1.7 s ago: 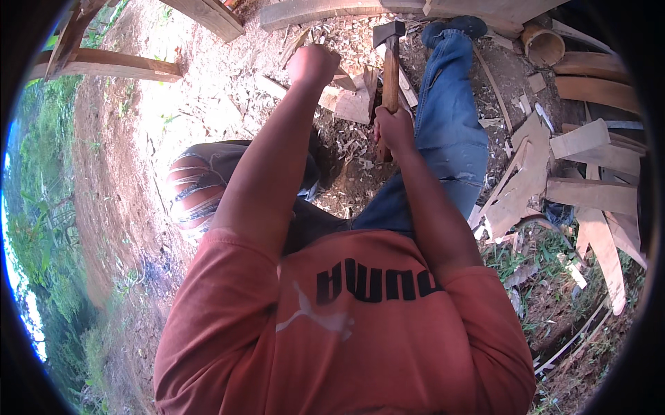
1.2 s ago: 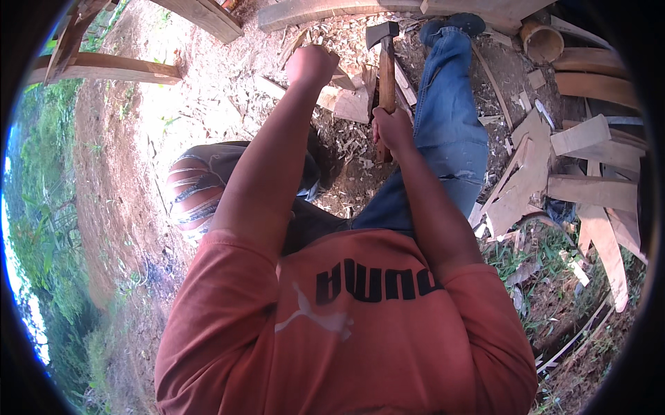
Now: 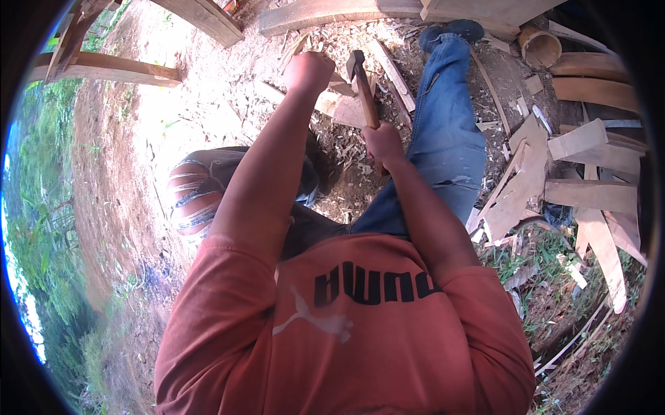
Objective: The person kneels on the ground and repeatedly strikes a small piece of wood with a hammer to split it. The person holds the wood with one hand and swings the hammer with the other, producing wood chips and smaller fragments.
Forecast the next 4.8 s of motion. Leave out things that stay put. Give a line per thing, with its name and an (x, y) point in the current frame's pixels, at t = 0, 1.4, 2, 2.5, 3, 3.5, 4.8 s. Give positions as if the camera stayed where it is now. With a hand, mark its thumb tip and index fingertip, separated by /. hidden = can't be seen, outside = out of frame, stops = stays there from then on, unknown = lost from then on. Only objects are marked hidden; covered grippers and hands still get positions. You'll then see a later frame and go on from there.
hatchet with wooden handle: (367, 101) (366, 104) (383, 91) (377, 90) (370, 88) (376, 91) (368, 102)
left hand: (328, 62)/(318, 67) (328, 61)/(317, 70) (328, 59)/(317, 71) (327, 60)/(317, 68) (326, 60)/(317, 69) (325, 60)/(317, 70) (331, 76)/(325, 68)
right hand: (364, 129)/(366, 134) (362, 131)/(361, 135) (374, 120)/(374, 128) (369, 120)/(371, 129) (365, 123)/(366, 126) (369, 122)/(369, 129) (367, 131)/(368, 133)

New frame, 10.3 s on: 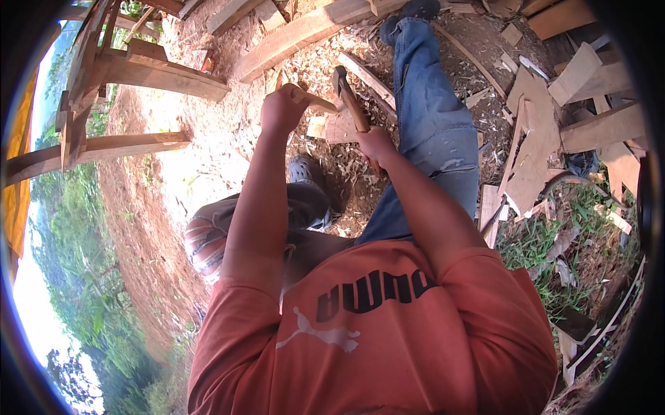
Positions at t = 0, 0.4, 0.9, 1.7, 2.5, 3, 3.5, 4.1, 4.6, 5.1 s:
hatchet with wooden handle: (355, 110) (357, 102) (348, 118) (346, 97) (347, 109) (342, 103) (347, 107) (352, 99) (358, 102) (353, 97)
small pointed piece of wood: (311, 99) (309, 97) (306, 99) (300, 103) (301, 102) (298, 106) (301, 103) (311, 97) stops
left hand: (308, 98)/(298, 95) (305, 100)/(293, 91) (298, 101)/(285, 95) (292, 106)/(282, 101) (293, 104)/(285, 100) (294, 108)/(282, 106) (297, 103)/(289, 101) (306, 100)/(298, 94) stops
right hand: (355, 134)/(360, 141) (355, 126)/(364, 123) (353, 134)/(365, 134) (346, 123)/(357, 120) (351, 132)/(362, 129) (344, 124)/(355, 122) (354, 131)/(364, 129) (357, 122)/(367, 119) (360, 124)/(371, 124) (358, 120)/(367, 117)

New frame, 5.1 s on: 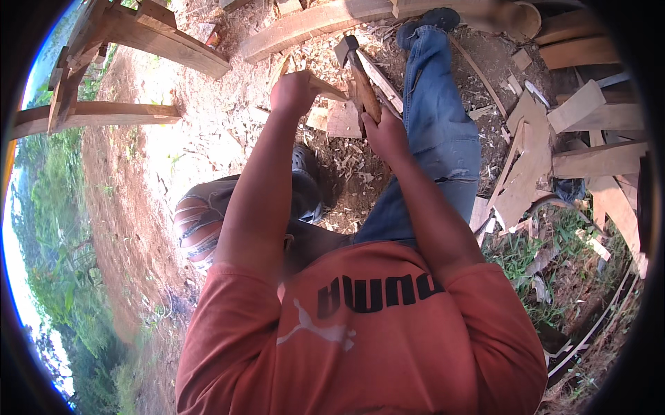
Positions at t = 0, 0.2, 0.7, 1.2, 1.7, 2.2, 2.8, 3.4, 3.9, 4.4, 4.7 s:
hatchet with wooden handle: (365, 92) (361, 106) (368, 116) (359, 107) (360, 106) (366, 100) (363, 91) (360, 109) (355, 110) (359, 114) (374, 106)
left hand: (317, 85)/(311, 82) (321, 87)/(312, 82) (322, 87)/(314, 80) (318, 87)/(309, 81) (317, 88)/(308, 82) (318, 87)/(309, 80) (319, 85)/(307, 80) (313, 87)/(304, 82) (314, 88)/(300, 83) (312, 89)/(301, 84) (313, 83)/(300, 72)
right hand: (366, 116)/(375, 115) (365, 129)/(375, 127) (368, 135)/(379, 134) (364, 130)/(373, 130) (363, 126)/(372, 127) (364, 122)/(375, 124) (361, 121)/(369, 119) (362, 131)/(371, 129) (362, 135)/(370, 133) (364, 138)/(374, 137) (367, 124)/(371, 129)

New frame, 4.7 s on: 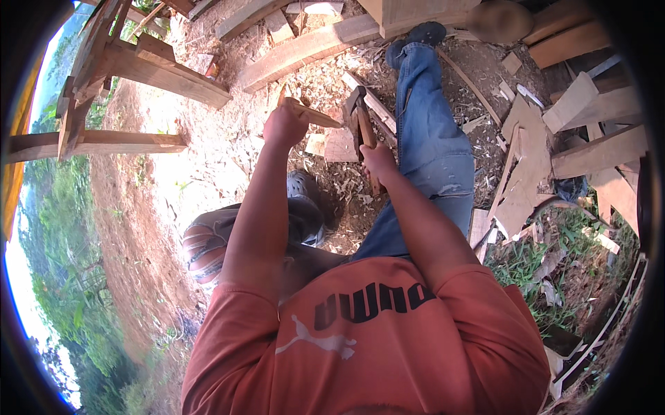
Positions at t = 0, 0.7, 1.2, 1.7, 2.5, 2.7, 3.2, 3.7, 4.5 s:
hatchet with wooden handle: (366, 129) (354, 127) (352, 120) (348, 123) (348, 118) (350, 133) (350, 135) (338, 135) (348, 137)
small pointed piece of wood: (313, 115) (311, 114) (310, 116) (312, 118) (308, 120) stops
left hand: (303, 114)/(291, 104) (307, 116)/(294, 111) (308, 116)/(290, 109) (310, 125)/(306, 116) (301, 125)/(296, 119) (300, 125)/(296, 118) (298, 125)/(294, 118) (294, 128)/(290, 120) (300, 125)/(295, 119)
right hand: (361, 147)/(365, 152) (352, 147)/(356, 152) (352, 144)/(360, 143) (350, 146)/(360, 146) (350, 141)/(360, 141) (354, 156)/(365, 153) (355, 157)/(362, 154) (349, 157)/(358, 154) (355, 157)/(365, 157)

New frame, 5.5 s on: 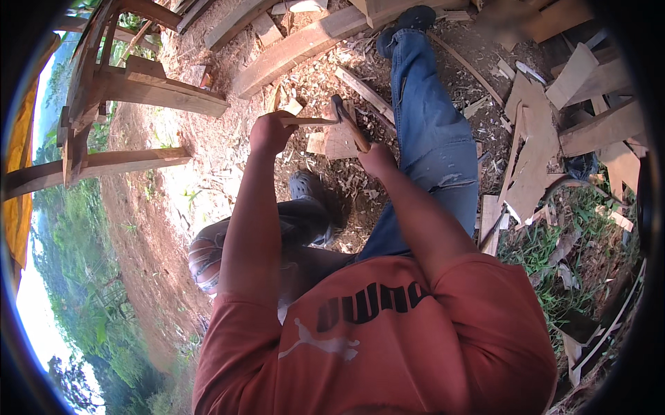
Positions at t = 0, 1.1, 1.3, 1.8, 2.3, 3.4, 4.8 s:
hatchet with wooden handle: (354, 131) (347, 122) (347, 125) (344, 122) (338, 119) (349, 129) (350, 125)
left hand: (298, 127)/(293, 119) (298, 123)/(279, 113) (297, 121)/(278, 113) (298, 119)/(279, 115) (298, 120)/(279, 117) (299, 120)/(280, 115) (301, 120)/(285, 117)
right hand: (362, 155)/(370, 152) (351, 147)/(360, 144) (350, 149)/(361, 147) (350, 149)/(358, 145) (345, 149)/(354, 143) (355, 154)/(362, 151) (356, 150)/(363, 148)

